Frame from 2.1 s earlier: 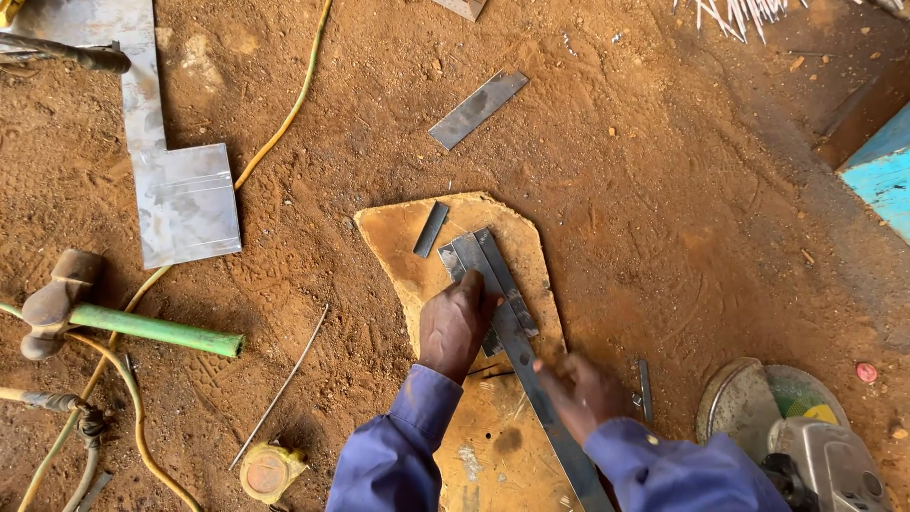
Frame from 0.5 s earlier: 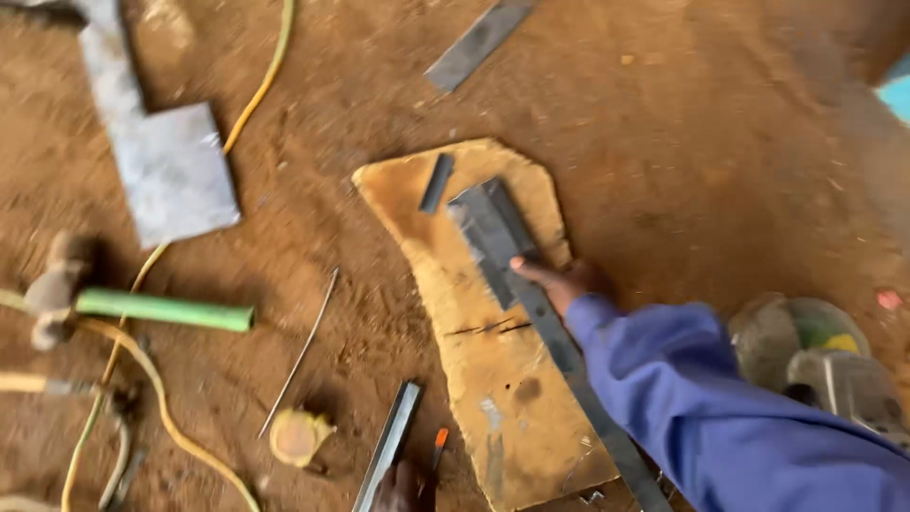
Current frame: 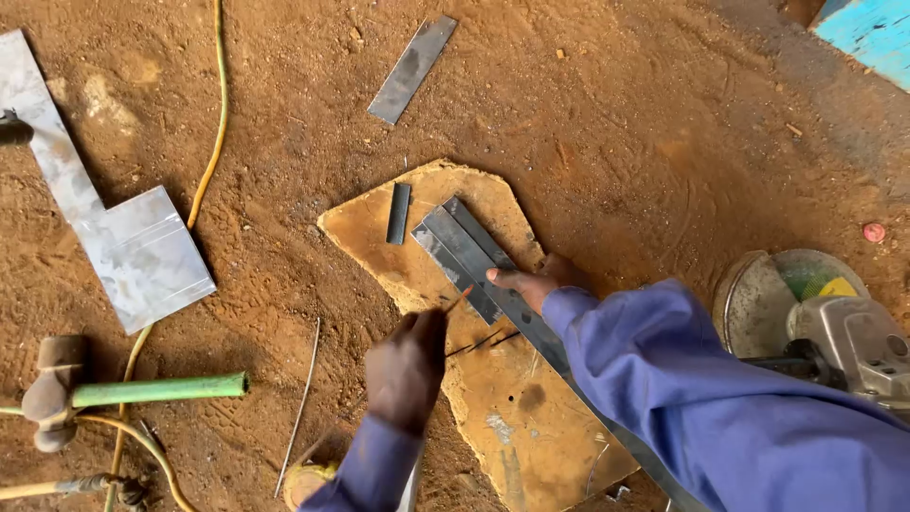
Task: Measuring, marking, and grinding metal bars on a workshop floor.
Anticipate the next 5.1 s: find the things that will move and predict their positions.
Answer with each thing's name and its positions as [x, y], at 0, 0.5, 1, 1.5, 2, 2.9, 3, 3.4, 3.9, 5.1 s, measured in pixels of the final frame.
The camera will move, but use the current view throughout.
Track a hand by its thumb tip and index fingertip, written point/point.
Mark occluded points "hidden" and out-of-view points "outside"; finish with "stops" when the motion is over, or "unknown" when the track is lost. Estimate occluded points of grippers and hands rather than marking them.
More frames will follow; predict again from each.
long flat steel bar: [562, 358] [560, 361] [565, 359] [558, 359] [558, 357] [563, 361] [564, 362] [557, 359] [566, 364] [424, 439]
orange-tipped hacksaw blade: [424, 334] [450, 302] [447, 301] [432, 316] [447, 304] [413, 338] [431, 316] [436, 318] [487, 414] hidden
dark rectangular metal plate: [466, 260] [465, 260] [465, 256] [466, 263] [463, 261] [465, 262] [467, 261] [466, 261] [467, 258] [431, 203]
left hand: [443, 326]/[445, 327] [468, 296]/[468, 293] [463, 296]/[466, 295] [444, 304]/[449, 310] [452, 305]/[461, 292] [424, 315]/[433, 322] [444, 303]/[446, 310] [446, 323]/[448, 312] [501, 400]/[496, 420] outside
right hand: [485, 273]/[525, 258] [490, 276]/[533, 277] [484, 287]/[530, 279] [486, 276]/[524, 281] [486, 281]/[521, 283] [489, 275]/[525, 284] [487, 273]/[527, 281] [492, 271]/[520, 284] [485, 274]/[517, 289] [479, 260]/[469, 239]

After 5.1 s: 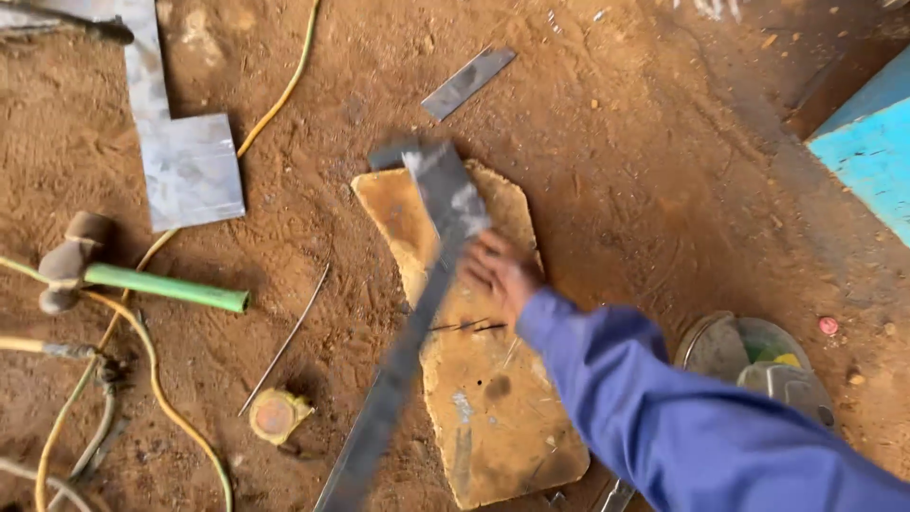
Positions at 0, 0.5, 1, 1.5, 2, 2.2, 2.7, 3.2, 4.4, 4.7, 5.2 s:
long flat steel bar: [391, 384] [269, 384] [397, 275] [417, 244] [419, 245] [419, 245] [427, 278] [422, 263] [430, 283] stops
orange-tipped hacksaw blade: hidden [255, 367] [388, 268] [412, 219] [383, 353] [440, 466] [465, 505] [477, 478] [482, 478] stops
dark rectangular metal plate: [448, 192] [432, 167] stops
left hand: [212, 491]/[222, 497] [312, 388]/[275, 388] [438, 282]/[402, 259] [456, 212]/[426, 208] [387, 317]/[408, 332] [438, 421]/[450, 411] [453, 451]/[460, 447] [468, 432]/[472, 452] [472, 450]/[466, 475] stops
right hand: [477, 249]/[472, 232] [544, 343]/[549, 369] [518, 478]/[539, 492] [490, 448]/[497, 457] [460, 419]/[489, 415] [461, 414]/[485, 409] [466, 412]/[456, 366] [467, 399]/[452, 368] [464, 407]/[455, 368] [466, 407]/[459, 381] [474, 430]/[460, 381]

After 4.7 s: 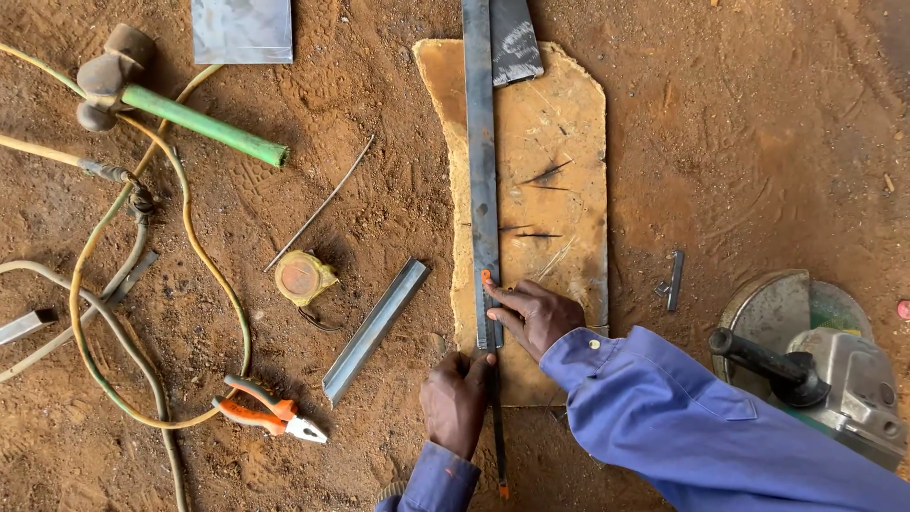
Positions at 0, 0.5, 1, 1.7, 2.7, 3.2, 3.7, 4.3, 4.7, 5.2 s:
orange-tipped hacksaw blade: [495, 384] [496, 382] [493, 371] [494, 371] [491, 368] [488, 360] [504, 335] [499, 370] [495, 371] [496, 363]
left hand: [488, 355]/[478, 380] [491, 356]/[473, 377] [396, 371]/[396, 389] [500, 437]/[507, 438] [432, 445]/[433, 445] unknown
right hand: [491, 312]/[488, 286] [493, 339]/[488, 289] [493, 340]/[488, 286] [492, 341]/[487, 290] [488, 338]/[485, 286] [488, 335]/[479, 279] [500, 313]/[498, 257] [496, 333]/[496, 274] stops

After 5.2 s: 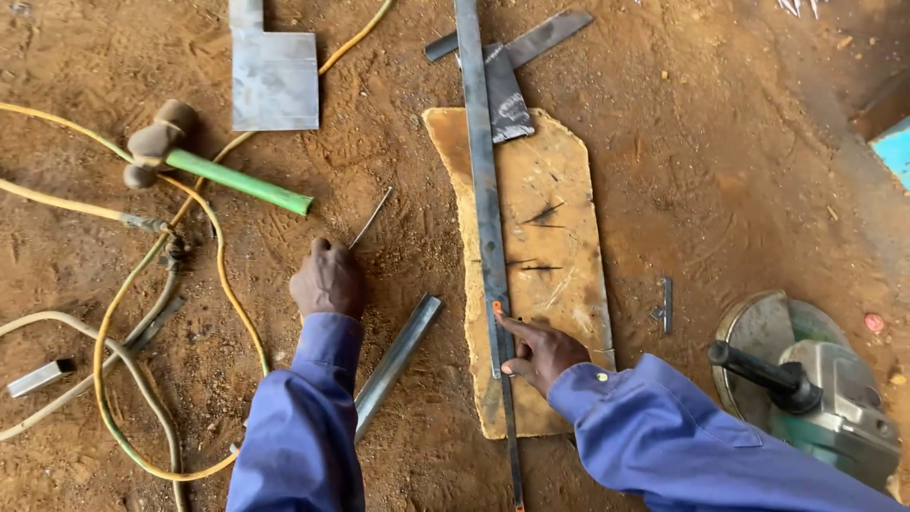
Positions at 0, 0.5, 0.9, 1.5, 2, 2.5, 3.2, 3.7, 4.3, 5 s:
thin metal rod: [350, 247] [351, 277] [510, 437] [544, 446] [537, 444] [522, 438] [521, 441] [524, 440] [517, 443] [483, 369]
left hand: [347, 266]/[346, 265] [373, 315]/[377, 313] [529, 471]/[495, 452] [520, 485]/[503, 477] [513, 496]/[505, 475] [522, 476]/[518, 473] [520, 476]/[522, 466] [523, 475]/[521, 477] [516, 473]/[507, 493] [476, 393]/[480, 344]

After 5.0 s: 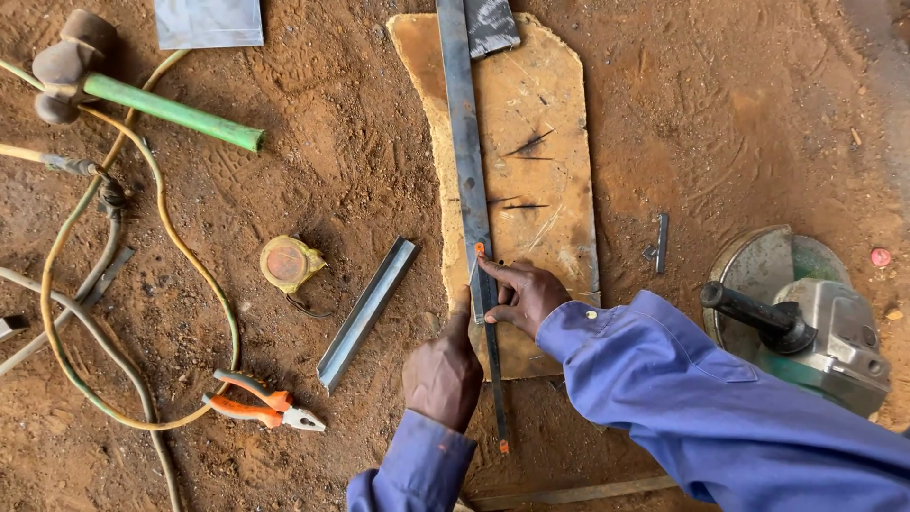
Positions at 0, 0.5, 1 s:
left hand: [452, 338]/[457, 286] [463, 321]/[467, 287] [443, 369]/[448, 321]

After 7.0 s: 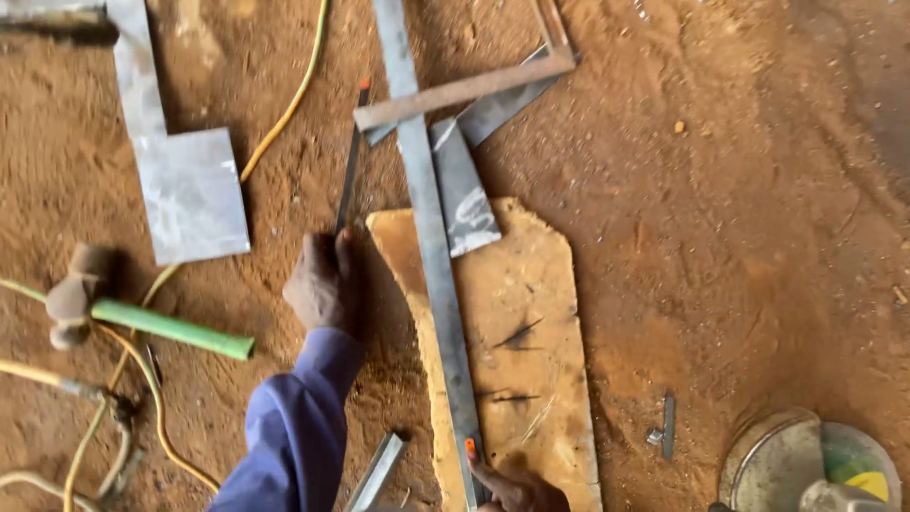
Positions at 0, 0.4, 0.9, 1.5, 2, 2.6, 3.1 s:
orange-tipped hacksaw blade: [478, 486] outside stops
orange-tipped hacksaw blade: [350, 178] [245, 312] outside outside outside outside outside
left hand: [344, 236]/[331, 253] [247, 327]/[266, 343] outside outside outside outside/[445, 488] [464, 502]/[461, 484]
right hand: [475, 496]/[468, 453] outside/[470, 458] outside/[468, 453] [480, 505]/[469, 449] [478, 504]/[471, 447] [478, 511]/[471, 449] [491, 499]/[473, 444]

